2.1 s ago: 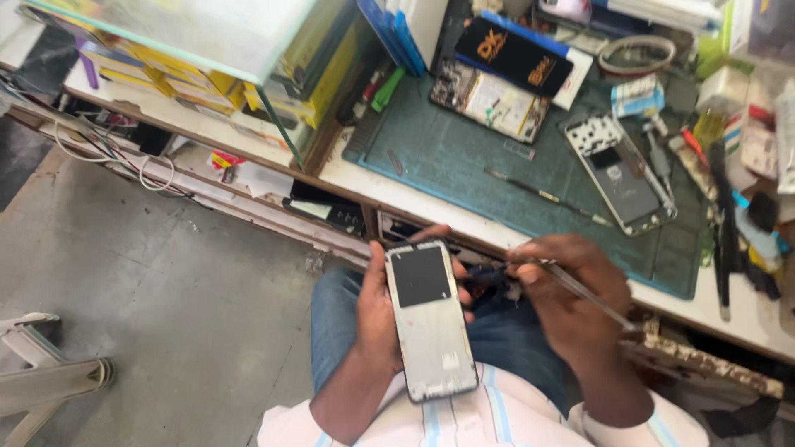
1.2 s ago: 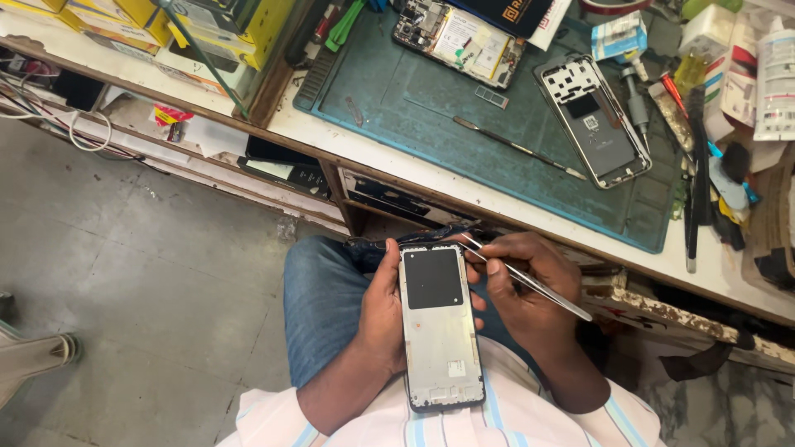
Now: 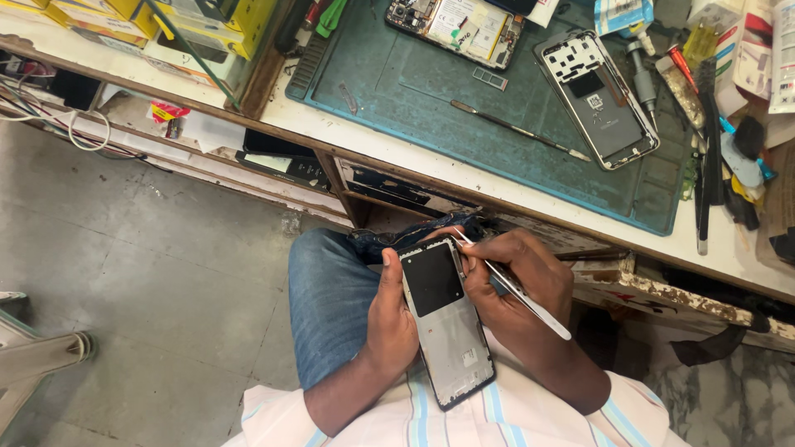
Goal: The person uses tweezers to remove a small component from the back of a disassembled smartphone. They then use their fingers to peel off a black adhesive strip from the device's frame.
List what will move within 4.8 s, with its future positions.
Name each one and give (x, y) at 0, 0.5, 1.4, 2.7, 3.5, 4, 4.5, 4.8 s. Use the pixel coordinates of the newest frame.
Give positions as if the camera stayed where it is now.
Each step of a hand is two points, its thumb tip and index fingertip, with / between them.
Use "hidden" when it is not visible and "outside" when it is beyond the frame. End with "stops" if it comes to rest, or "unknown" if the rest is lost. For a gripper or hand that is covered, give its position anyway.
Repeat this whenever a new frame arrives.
silver phone frame with black patch: (446, 323) (445, 320) (444, 315) (434, 325) (301, 320) (396, 249) (432, 284) (417, 293)
silver metal tweezers: (513, 284) (501, 280) (512, 284) (486, 249) (459, 183) (450, 159) (485, 198) (486, 238)
left hand: (392, 264)/(437, 260) (419, 287)/(402, 246) (378, 275)/(428, 227) (403, 310)/(389, 264) (192, 336)/(243, 229) (188, 336)/(274, 221) (411, 263)/(440, 261) (389, 254)/(433, 260)
right hand: (473, 258)/(472, 245) (460, 268)/(459, 249) (463, 259)/(463, 245) (440, 240)/(433, 242) (418, 211)/(423, 214) (443, 193)/(446, 178) (454, 214)/(449, 203) (464, 237)/(443, 220)

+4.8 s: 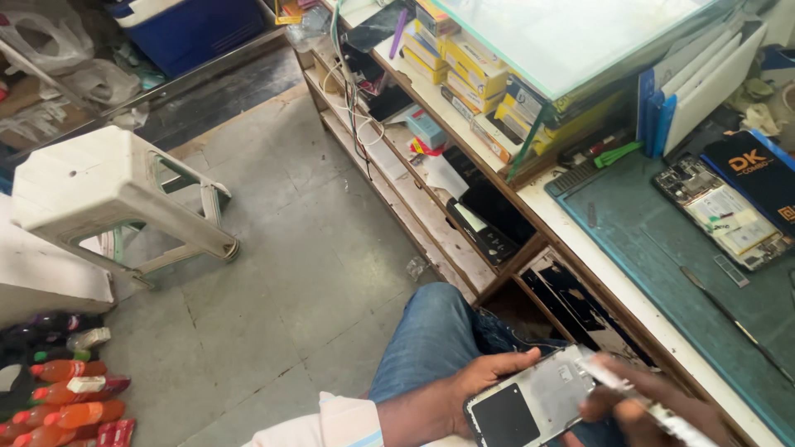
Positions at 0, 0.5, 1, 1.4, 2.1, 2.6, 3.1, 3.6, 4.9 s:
silver phone frame with black patch: (537, 402) (543, 405) (540, 432) (546, 428) (548, 433) (549, 431) (546, 427) (545, 424) (545, 419)
silver metal tweezers: (646, 405) (539, 407) outside (571, 443) (561, 445) (561, 441) (566, 441) (590, 440) (574, 443)
left hand: (531, 351)/(572, 385) (544, 370)/(556, 390) (549, 381)/(566, 417) (557, 383)/(576, 425) (557, 386)/(569, 430) (554, 386)/(564, 426) (552, 381)/(566, 412) (554, 374)/(579, 426) (549, 374)/(562, 418)
right hand: (625, 388)/(605, 359) (537, 415)/(524, 387) (533, 431)/(531, 411) (532, 423)/(535, 409) (521, 425)/(529, 410) (521, 418)/(531, 407) (528, 414)/(538, 403) (553, 411)/(557, 406) (530, 411)/(540, 411)

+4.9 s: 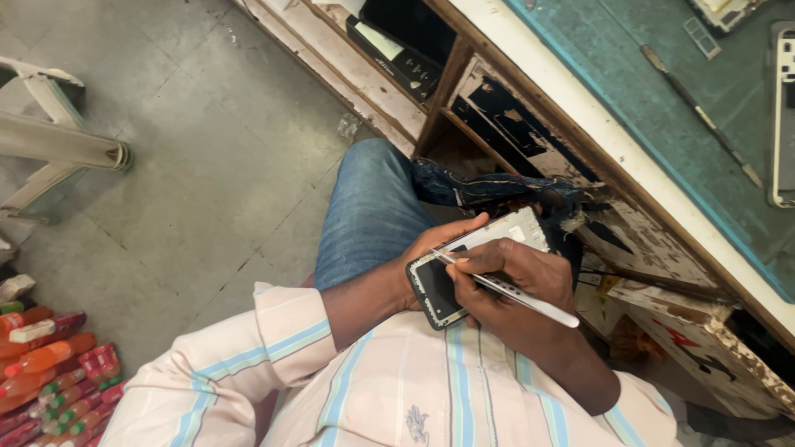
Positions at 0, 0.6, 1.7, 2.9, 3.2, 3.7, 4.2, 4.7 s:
silver phone frame with black patch: (479, 267) (469, 265) (484, 262) (461, 266) (454, 263) (441, 254) (457, 258) (431, 251)
silver metal tweezers: (507, 288) (560, 257) (498, 289) (786, 190) outside stops
left hand: (480, 218)/(497, 261) (477, 211)/(518, 243) (480, 213)/(485, 248) (457, 211)/(518, 243) (449, 213)/(509, 238) (429, 209)/(484, 235) (456, 211)/(512, 237) (422, 204)/(479, 223)
right hand: (452, 275)/(463, 271) (514, 229)/(530, 227) (444, 278)/(458, 268) (754, 194)/(786, 175) (638, 67)/(647, 59) (593, 113)/(598, 71) (654, 161)/(663, 144) (500, 112)/(509, 97)

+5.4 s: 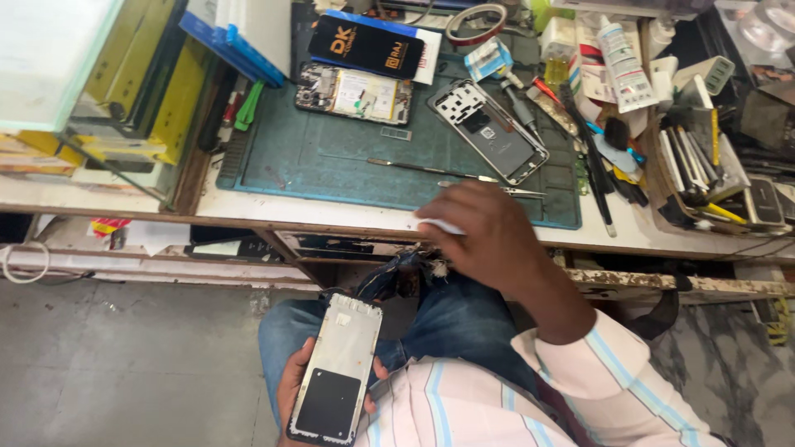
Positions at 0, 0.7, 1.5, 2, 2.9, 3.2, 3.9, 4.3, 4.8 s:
silver phone frame with black patch: (337, 370) (345, 350) (343, 357) stops
phone back cover with patterned inner side: (488, 132) (488, 132) (488, 132) (471, 135) (468, 136) (470, 135) (519, 94) (477, 126) (471, 130)
left hand: (308, 340)/(363, 329) (311, 331)/(363, 321) (319, 326)/(372, 316) (316, 327)/(366, 312) (316, 330)/(368, 317) (317, 329)/(368, 315) (309, 331)/(358, 314) stops
right hand: (421, 228)/(425, 218) (592, 178)/(593, 166) (517, 179)/(520, 145) (469, 173)/(498, 118) (473, 179)/(510, 103) (474, 175)/(514, 96) (517, 126)/(546, 93) (489, 163)/(513, 85) (485, 164)/(502, 118)

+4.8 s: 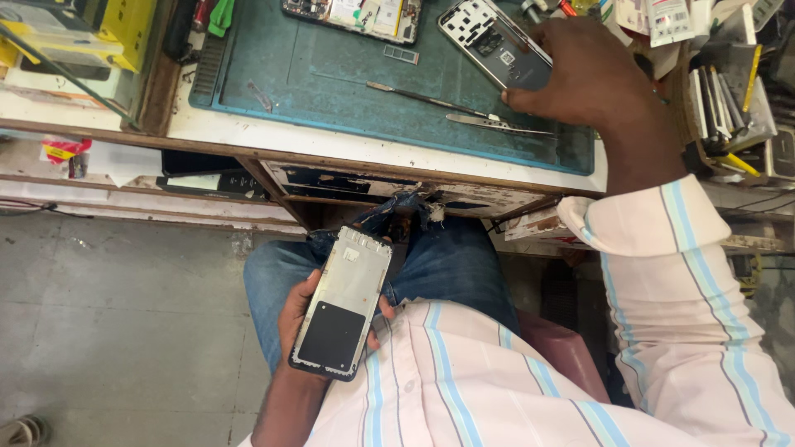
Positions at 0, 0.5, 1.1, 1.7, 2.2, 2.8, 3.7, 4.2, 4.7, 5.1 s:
left hand: (314, 272)/(362, 254) (314, 271)/(365, 254) (314, 271)/(360, 250) (317, 275)/(363, 252) (322, 275)/(370, 253) (322, 276)/(372, 259) (321, 275)/(375, 261) (323, 275)/(378, 260) (319, 276)/(371, 256) (323, 274)/(371, 250)
right hand: (511, 99)/(534, 45) (519, 118)/(524, 94) (516, 107)/(504, 96) (494, 105)/(492, 95) (499, 105)/(497, 97) (507, 123)/(503, 117) (510, 126)/(507, 118) (511, 114)/(509, 106) (507, 104)/(507, 87) (497, 132)/(491, 114)

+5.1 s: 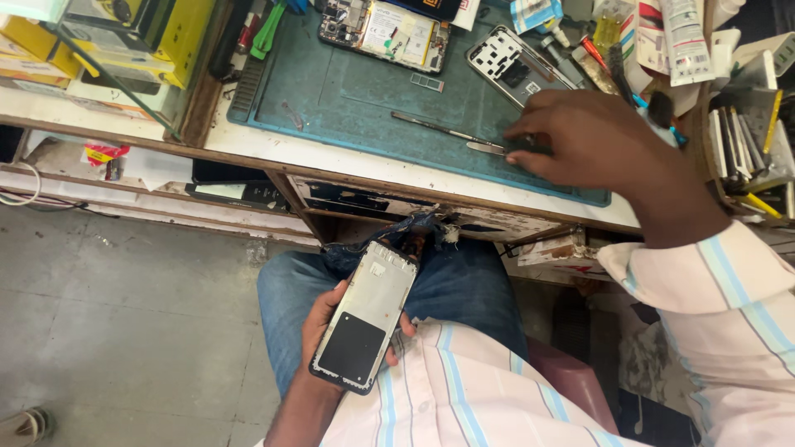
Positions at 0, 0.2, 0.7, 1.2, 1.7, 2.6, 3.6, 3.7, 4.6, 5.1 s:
silver phone frame with black patch: (364, 318) (366, 318) (366, 316) (372, 317) (366, 306) (430, 223) (410, 144) (408, 146) (418, 162) (417, 166)
silver metal tweezers: (519, 154) (517, 147) (527, 147) (636, 129) (618, 138) stops
thin metal spudger: (456, 133) (456, 131) (482, 117) (551, 118) (614, 119) hidden hidden hidden hidden hidden
left hand: (343, 282)/(389, 263) (344, 283)/(390, 266) (342, 282)/(394, 272) (350, 279)/(402, 271) (344, 270)/(393, 252) (336, 182)/(443, 184) (378, 169)/(383, 157) (378, 169)/(386, 158) (392, 186)/(410, 185) (387, 185)/(402, 201)
right hand: (519, 158)/(513, 140) (511, 155)/(513, 142) (515, 160)/(521, 142) (627, 142)/(639, 125) (622, 122)/(638, 111) (490, 160)/(488, 161) (469, 111)/(474, 72) (445, 121)/(446, 98) (415, 147)/(410, 136) (419, 141)/(409, 132)

